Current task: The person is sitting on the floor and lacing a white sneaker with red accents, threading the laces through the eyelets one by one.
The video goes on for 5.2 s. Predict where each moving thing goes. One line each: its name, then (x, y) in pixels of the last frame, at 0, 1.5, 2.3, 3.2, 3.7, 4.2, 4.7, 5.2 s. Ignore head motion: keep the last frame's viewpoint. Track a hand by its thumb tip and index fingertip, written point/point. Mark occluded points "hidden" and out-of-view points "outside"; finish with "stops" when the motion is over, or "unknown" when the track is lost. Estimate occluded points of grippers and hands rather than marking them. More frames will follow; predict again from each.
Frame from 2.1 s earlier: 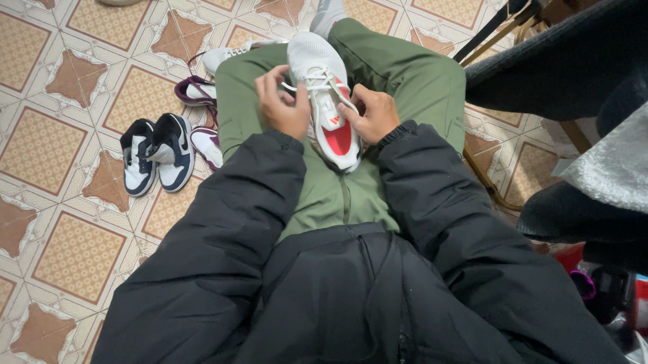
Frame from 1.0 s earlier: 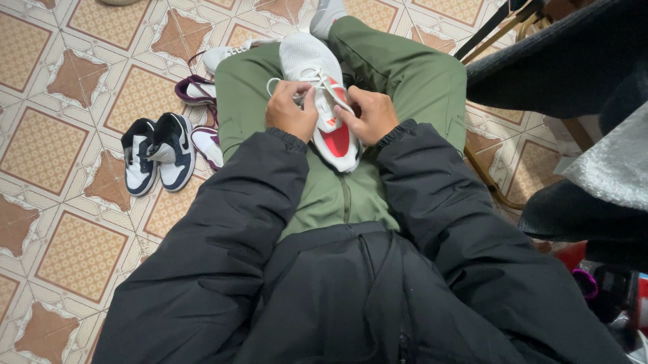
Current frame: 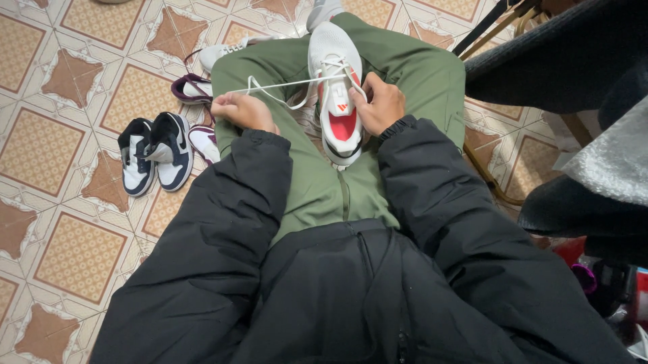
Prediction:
white sneaker with red accents: (336, 93) (316, 101) (325, 97) (332, 97) (340, 91) (349, 90) (338, 92) (331, 97)
white shoelace: (302, 82) (310, 84) (294, 99) (315, 83) (332, 79) (352, 74) (348, 78) (336, 82)
left hand: (228, 94)/(223, 96) (315, 101)/(314, 104) (253, 82)/(231, 82) (321, 110)/(312, 119) (337, 117)/(326, 116) (337, 115)/(328, 112) (326, 114)/(318, 113) (321, 111)/(314, 116)
right hand: (355, 92)/(367, 99) (332, 108)/(349, 112) (341, 100)/(358, 105) (349, 102)/(361, 102) (346, 96)/(347, 79) (381, 73)/(380, 77) (391, 74)/(395, 69) (352, 95)/(352, 93)

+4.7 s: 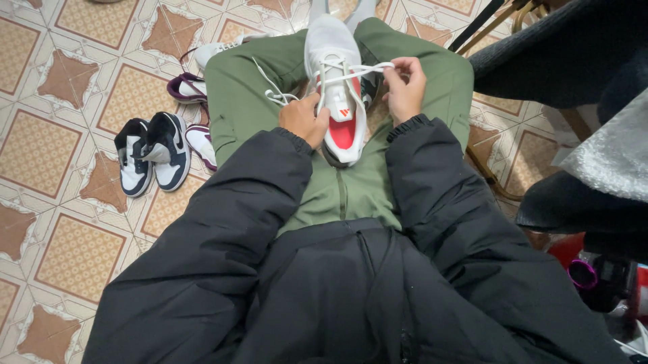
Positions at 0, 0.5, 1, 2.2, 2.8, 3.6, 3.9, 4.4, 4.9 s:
left hand: (324, 111)/(316, 110) (319, 108)/(312, 113) (332, 104)/(327, 108) (326, 109)/(326, 100) (326, 112)/(321, 107) (326, 112)/(321, 111) (328, 113)/(320, 113) (328, 115)/(322, 115) (333, 117)/(325, 116)
right hand: (389, 70)/(394, 65) (350, 92)/(350, 90) (350, 93)/(350, 72) (348, 88)/(348, 95) (366, 72)/(362, 82) (349, 87)/(354, 100) (347, 96)/(358, 101) (357, 90)/(358, 99) (351, 99)/(348, 92)

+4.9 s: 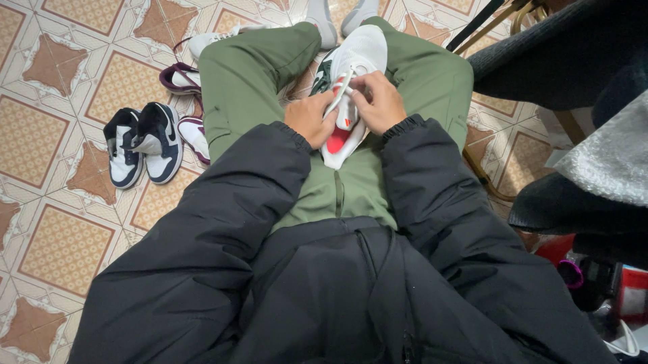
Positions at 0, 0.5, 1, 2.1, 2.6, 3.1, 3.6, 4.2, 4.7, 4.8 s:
white sneaker with red accents: (349, 94) (350, 96) (341, 96) (349, 95) (351, 95) (342, 91) (330, 85) (348, 89) stops
white shoelace: (349, 77) (352, 80) (343, 82) (350, 77) (353, 79) (347, 76) (369, 68) (349, 72) stops
left hand: (337, 112)/(329, 111) (337, 115)/(332, 111) (326, 109)/(321, 106) (338, 111)/(328, 112) (339, 113)/(332, 113) (326, 104)/(320, 97) (317, 94)/(311, 95) (334, 104)/(330, 98) (338, 105)/(327, 107) (336, 105)/(326, 106)
right hand: (356, 95)/(353, 88) (355, 92)/(354, 95) (358, 85)/(358, 92) (352, 93)/(355, 87) (353, 94)/(356, 93) (372, 80)/(373, 79) (441, 65)/(438, 63) (357, 88)/(354, 81) (358, 89)/(357, 85) (361, 88)/(360, 86)

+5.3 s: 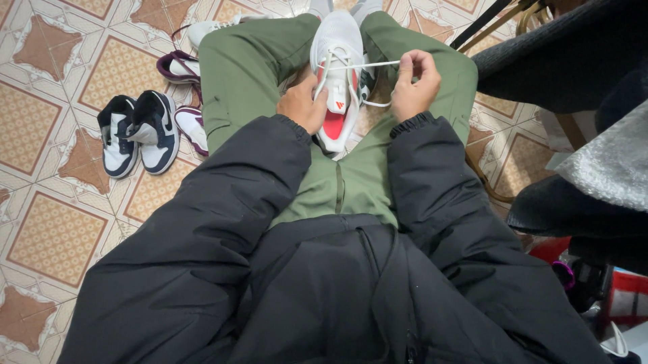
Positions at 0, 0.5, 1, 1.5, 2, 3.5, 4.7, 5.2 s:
white sneaker with red accents: (337, 83) (343, 85) (352, 89) stops
left hand: (323, 94)/(318, 92) (329, 96)/(320, 97) (338, 103)/(334, 100) (340, 103)/(328, 106) (337, 102)/(329, 100) stops
right hand: (406, 58)/(404, 59) (373, 73)/(371, 69) (355, 90)/(355, 87) (356, 92)/(358, 91) (362, 96)/(360, 95) (362, 88)/(363, 85) (360, 92)/(360, 91) (360, 92)/(362, 76)

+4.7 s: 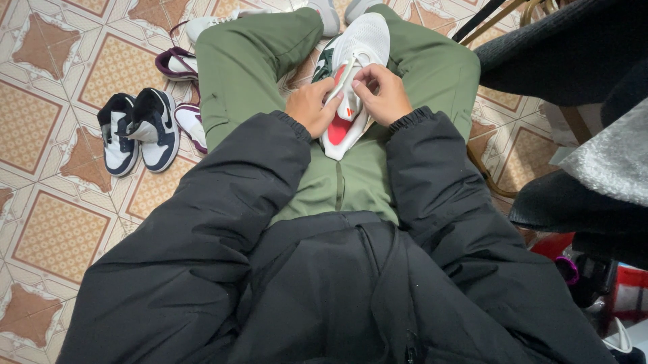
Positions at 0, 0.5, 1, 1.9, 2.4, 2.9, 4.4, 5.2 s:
white shoelace: (354, 64) (354, 64) (361, 66) (363, 66) (364, 66) (364, 66) (345, 92) (353, 98)
left hand: (338, 98)/(329, 100) (338, 99)/(332, 97) (340, 101)/(336, 97) (341, 102)/(334, 99) (341, 103)/(335, 101) (341, 103)/(335, 102) (346, 102)/(350, 84) (348, 104)/(339, 106)
right hand: (359, 87)/(359, 85) (359, 86)/(361, 70) (364, 75)/(369, 67) (367, 76)/(372, 74) (371, 74)/(377, 71) (370, 75)/(377, 72) (356, 96)/(358, 91) (366, 86)/(376, 84)

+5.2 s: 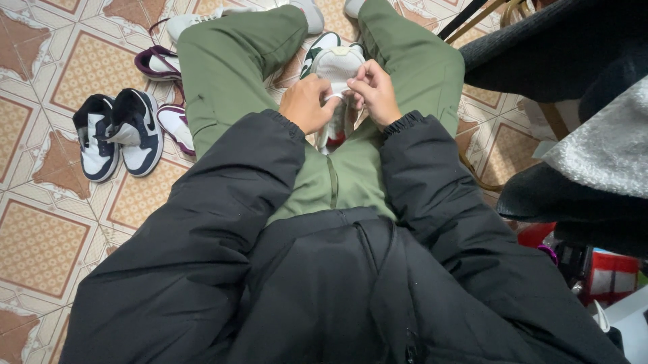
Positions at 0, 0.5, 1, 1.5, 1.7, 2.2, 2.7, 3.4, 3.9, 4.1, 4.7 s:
white sneaker with red accents: (336, 91) (332, 88) (337, 84) (364, 73) (347, 78) (324, 86) (338, 97) (341, 101) (331, 103) (338, 94) (344, 98)
white shoelace: (339, 94) (335, 82) (338, 75) (342, 77) (342, 78) (323, 83) (335, 92) (334, 101) (328, 101) (329, 91) (341, 92)
left hand: (334, 100)/(325, 102) (319, 74)/(319, 82) (303, 57)/(299, 66) (231, 35)/(247, 31) (212, 32)/(226, 51) (184, 34)/(192, 38) (206, 42)/(190, 44) (141, 65)/(168, 68) (122, 63)/(132, 41) (114, 58)/(97, 56) (242, 82)/(242, 82)
right hand: (351, 82)/(361, 80) (351, 84)/(360, 79) (373, 58)/(380, 64) (413, 41)/(409, 54) (434, 41)/(409, 57) (442, 38)/(426, 51) (435, 41)/(432, 44) (490, 55)/(453, 49) (500, 60)/(457, 57) (507, 57)/(468, 61) (443, 49)/(441, 53)

